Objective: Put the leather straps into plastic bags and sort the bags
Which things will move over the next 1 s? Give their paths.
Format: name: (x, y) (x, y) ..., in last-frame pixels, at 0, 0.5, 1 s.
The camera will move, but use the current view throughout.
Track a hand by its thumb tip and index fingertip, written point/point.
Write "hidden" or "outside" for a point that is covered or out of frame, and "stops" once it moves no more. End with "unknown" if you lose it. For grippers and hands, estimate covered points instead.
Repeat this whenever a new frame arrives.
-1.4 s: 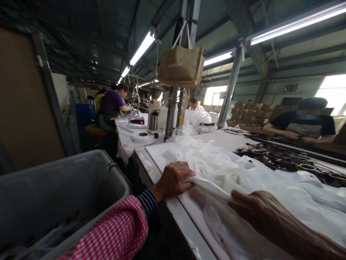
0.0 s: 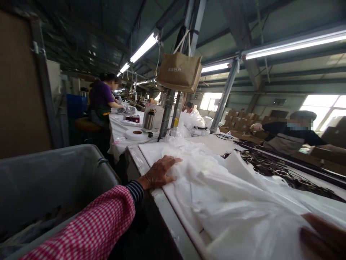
bunch of long white plastic bags: (227, 202) (210, 187) (208, 192)
left hand: (174, 177)/(181, 161) (166, 145)/(170, 139) (166, 151)/(174, 141)

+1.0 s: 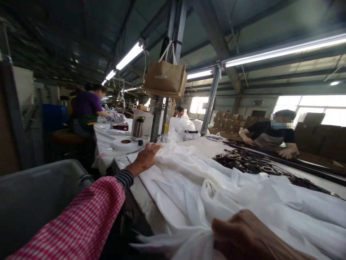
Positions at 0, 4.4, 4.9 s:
bunch of long white plastic bags: (203, 199) hidden (300, 220)

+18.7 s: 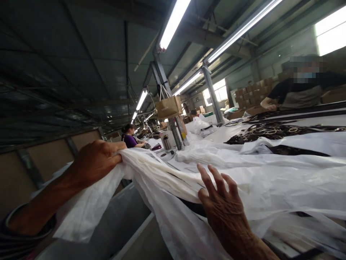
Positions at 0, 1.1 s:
bunch of long white plastic bags: (170, 188) (192, 168)
left hand: (122, 155)/(122, 159) (148, 141)/(147, 144)
right hand: (204, 192)/(202, 195) (231, 171)/(213, 158)

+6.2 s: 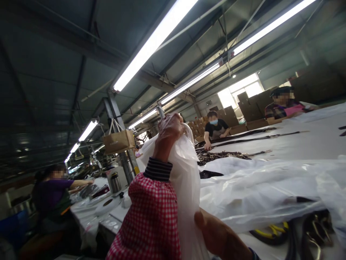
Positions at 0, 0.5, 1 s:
bunch of long white plastic bags: (187, 184) (175, 191) (148, 200)
left hand: (181, 125)/(182, 123) (154, 132)/(156, 130) unknown
right hand: (193, 215)/(168, 209) (175, 223)/(178, 213) (167, 217)/(158, 185)

